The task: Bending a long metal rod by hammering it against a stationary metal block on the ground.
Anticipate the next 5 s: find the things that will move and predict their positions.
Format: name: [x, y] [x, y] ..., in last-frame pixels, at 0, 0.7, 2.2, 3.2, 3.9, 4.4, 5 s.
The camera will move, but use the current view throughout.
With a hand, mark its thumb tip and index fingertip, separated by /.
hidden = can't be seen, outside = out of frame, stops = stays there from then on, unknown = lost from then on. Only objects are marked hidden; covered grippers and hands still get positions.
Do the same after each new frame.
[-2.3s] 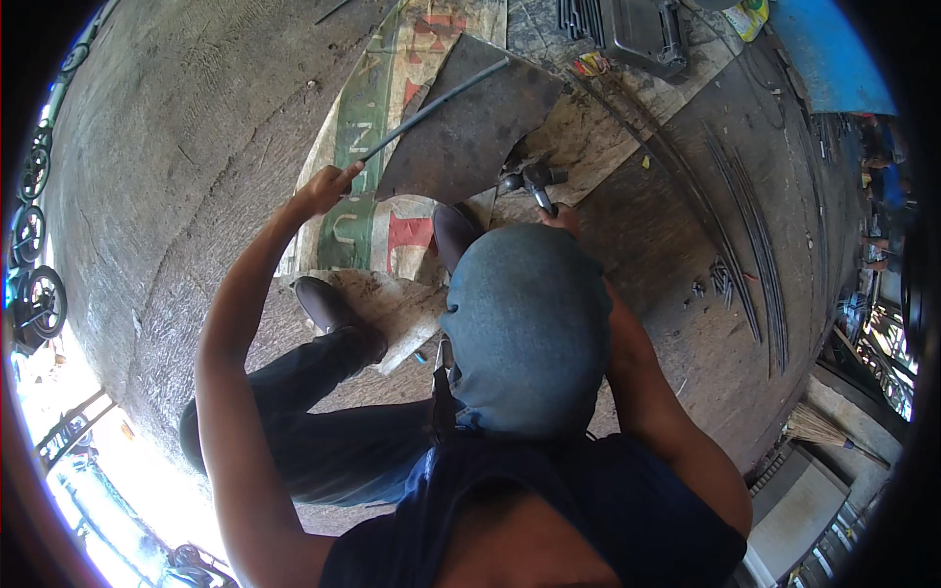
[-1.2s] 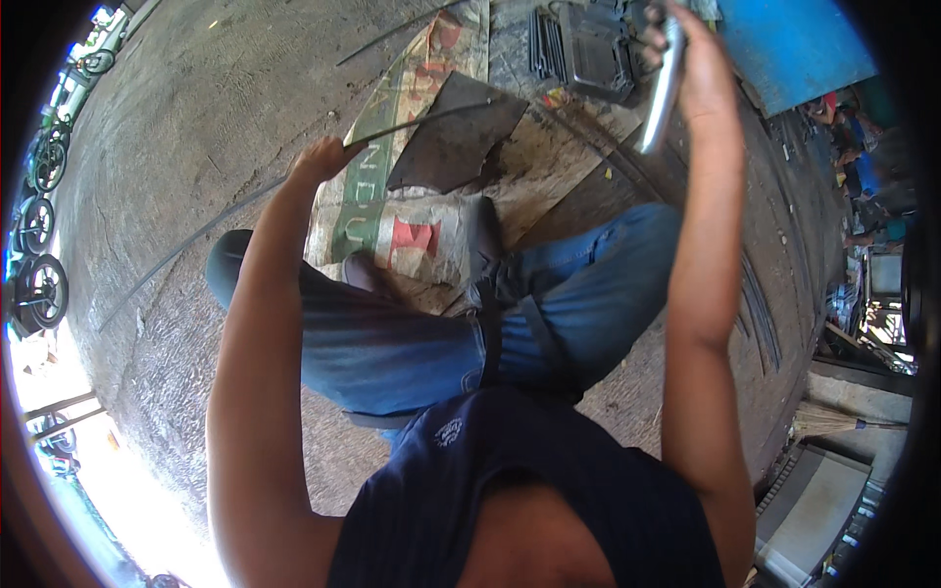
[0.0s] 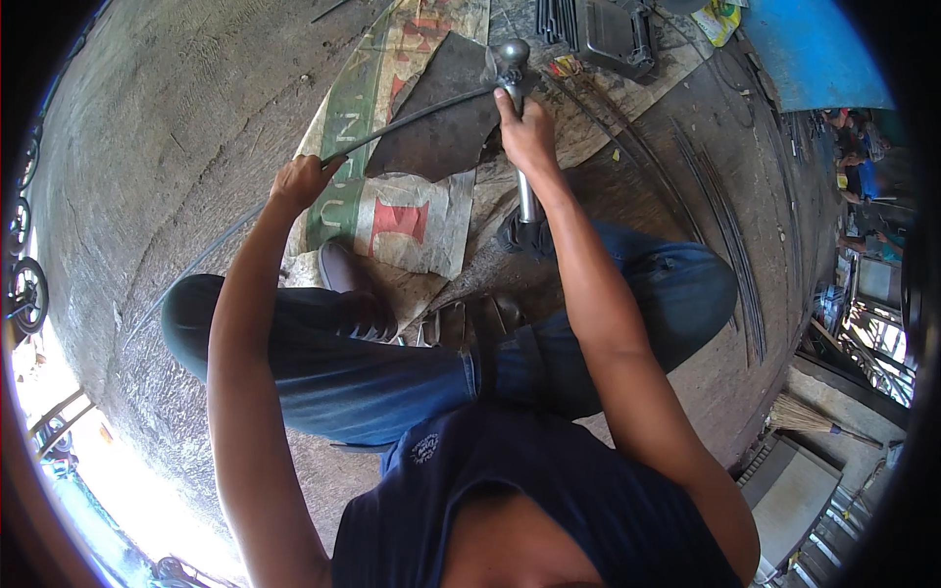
long thin metal rod: [321, 163] [320, 171] [321, 160] [332, 167] [311, 182] [302, 188] [309, 181]
left hand: [342, 162]/[313, 176] [334, 168]/[309, 180] [333, 158]/[309, 167] [347, 171]/[327, 185] [298, 151]/[294, 150] [304, 165]/[296, 166] [306, 182]/[292, 199]

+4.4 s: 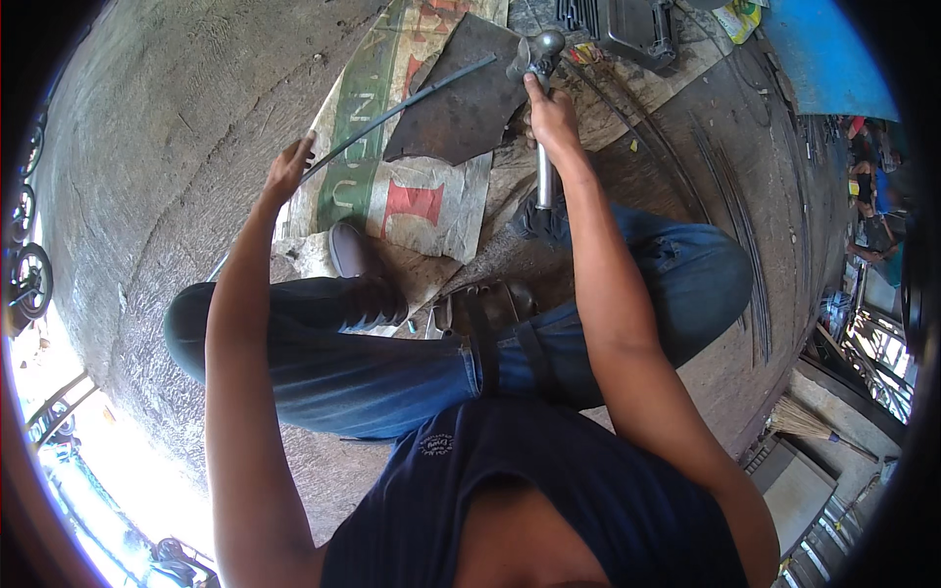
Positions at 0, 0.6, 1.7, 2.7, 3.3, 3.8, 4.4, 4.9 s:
ball-peen hammer with metal handle: [541, 106] [544, 107] [540, 101] [541, 104] [612, 84] [526, 106] [526, 84] [521, 89]
long thin metal rod: [316, 166] [323, 160] [304, 167] [284, 127] [281, 130] [271, 130] [286, 140] [282, 140]
left hand: [319, 143]/[311, 144] [320, 160]/[306, 178] [246, 216]/[254, 168] [195, 157]/[226, 146] [192, 160]/[222, 149] [179, 170]/[209, 155] [205, 170]/[231, 162] [201, 189]/[219, 130]
right hand: [527, 77]/[533, 108] [526, 80]/[535, 107] [524, 72]/[532, 102] [525, 74]/[527, 102] [611, 16]/[593, 52] [508, 77]/[514, 108] [508, 54]/[516, 82] [500, 64]/[509, 90]

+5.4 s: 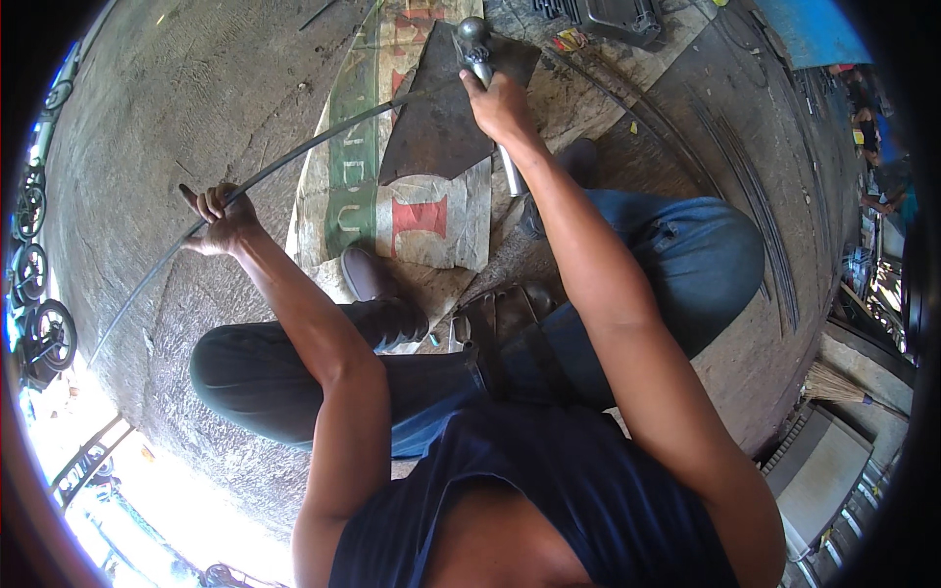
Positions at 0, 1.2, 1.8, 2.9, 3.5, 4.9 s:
ball-peen hammer with metal handle: [488, 91] [459, 80] [523, 92] [527, 75] [506, 96] [505, 112]
long thin metal rod: [257, 176] [219, 184] [249, 162] [310, 185] [308, 185] [255, 175]
left hand: [180, 247]/[179, 186] [133, 280]/[164, 233] [165, 238]/[192, 198] [248, 237]/[268, 215] [248, 238]/[256, 192] [170, 216]/[188, 173]
right hand: [463, 74]/[480, 94] [433, 72]/[455, 83] [500, 63]/[513, 95] [507, 39]/[518, 76] [482, 69]/[498, 99] [486, 82]/[494, 112]

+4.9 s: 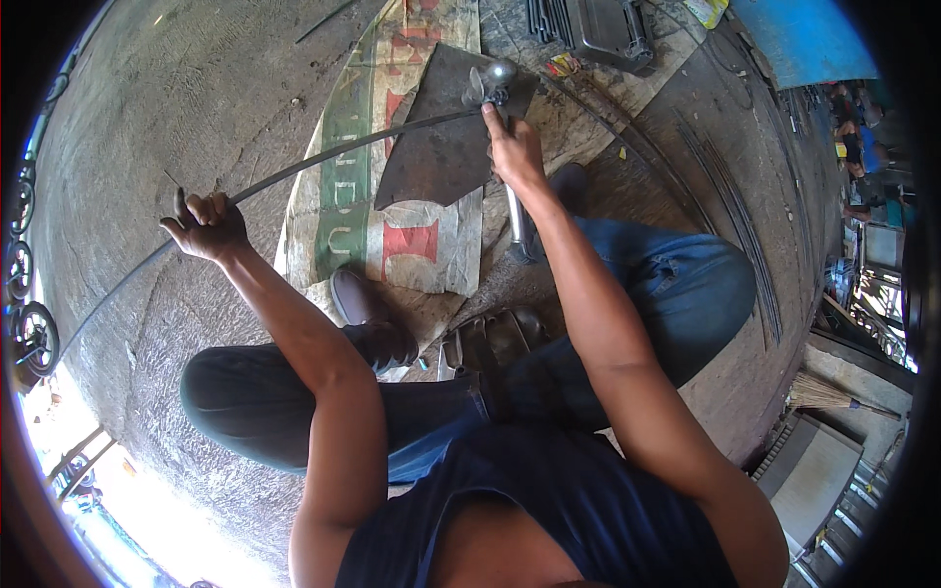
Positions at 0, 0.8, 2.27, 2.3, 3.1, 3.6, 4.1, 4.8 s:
ball-peen hammer with metal handle: [503, 140] [515, 119] [507, 132] [501, 131] [464, 122] [468, 169] stops
long thin metal rod: [247, 193] [258, 192] [259, 195] [257, 196] [277, 171] [265, 187] [262, 156] [279, 155]
left hand: [159, 230]/[179, 187] [182, 226]/[206, 205] [185, 230]/[206, 213] [186, 231]/[206, 214] [209, 222]/[218, 209] [205, 235]/[202, 201] [196, 228]/[181, 203] [209, 214]/[220, 185]
right hand: [485, 108]/[490, 138] [499, 90]/[503, 126] [490, 108]/[499, 134] [486, 110]/[498, 134] [449, 117]/[465, 106] [386, 51]/[382, 63] outside/[439, 46] outside/[525, 21]

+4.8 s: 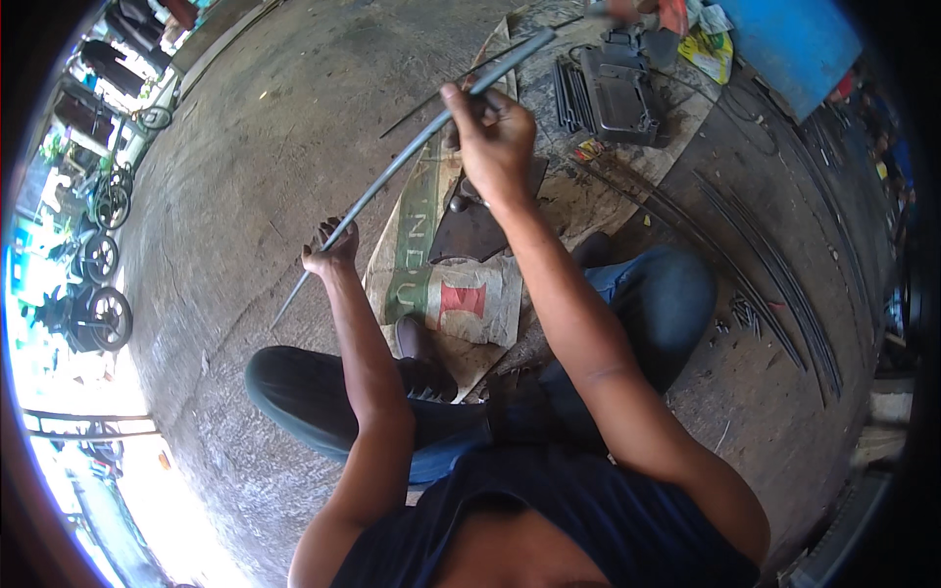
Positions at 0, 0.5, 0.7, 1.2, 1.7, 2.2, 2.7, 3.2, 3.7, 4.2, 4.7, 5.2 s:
long thin metal rod: [360, 203] [344, 230] [368, 209] [415, 183] [449, 199] [462, 185] [517, 159] [562, 148] [597, 149] [594, 137] [773, 311] [778, 449]
left hand: [307, 247]/[318, 228] [319, 271]/[324, 237] [323, 248]/[333, 206] [345, 199]/[385, 152] [325, 229]/[335, 193] [329, 172]/[347, 134] [322, 185]/[338, 157] [295, 171]/[304, 145] [330, 112]/[350, 90] [309, 105]/[325, 82] outside/[600, 2] [727, 227]/[731, 252]
right hand: [449, 94]/[457, 120] [646, 53]/[641, 65] [730, 66]/[717, 74] [715, 128]/[700, 129] [743, 138]/[735, 134] [744, 158]/[736, 156] [774, 168]/[764, 167] [754, 156]/[750, 157] [743, 216]/[737, 212] [760, 199]/[755, 195] [749, 430]/[749, 422] [647, 504]/[643, 522]

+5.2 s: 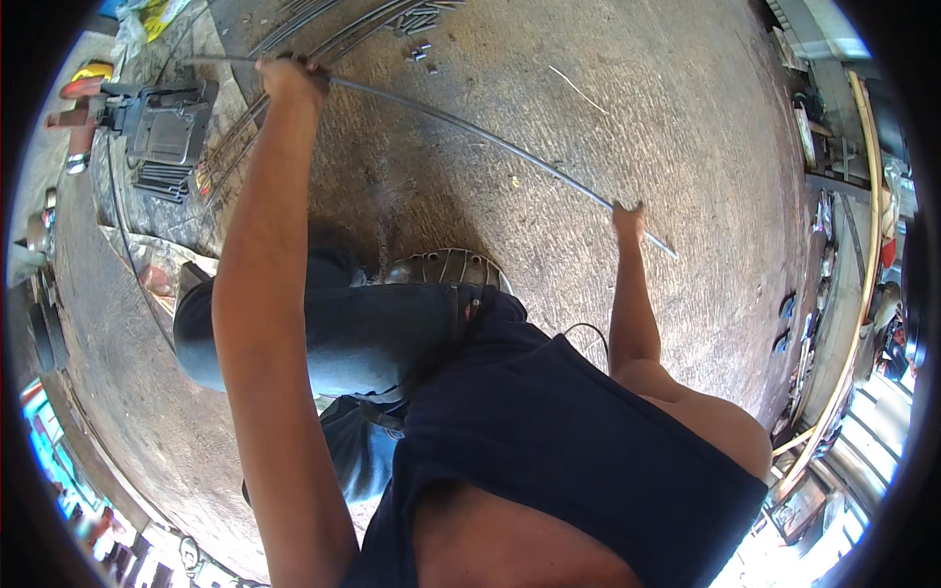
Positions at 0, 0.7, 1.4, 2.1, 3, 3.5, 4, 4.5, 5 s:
long thin metal rod: [470, 128] [568, 159] [582, 169] [556, 144] [523, 126] stops
long thin metal rod: [335, 54] [335, 54] [335, 54] [335, 54] [315, 81] [275, 109] [164, 163] [47, 334] hidden
left hand: [257, 65]/[292, 56] [277, 55]/[280, 66] [236, 91]/[243, 66] [148, 217]/[146, 212] [202, 435]/[198, 428] [206, 418]/[199, 413] [160, 406]/[153, 402] [140, 423]/[137, 414] [67, 449]/[60, 453]
right hand: [615, 197]/[638, 205] [575, 185]/[586, 201] [591, 196]/[598, 188] [545, 146]/[559, 135] [324, 85]/[317, 74] [285, 104]/[289, 96] [175, 154]/[190, 137] [48, 335]/[55, 302] unknown

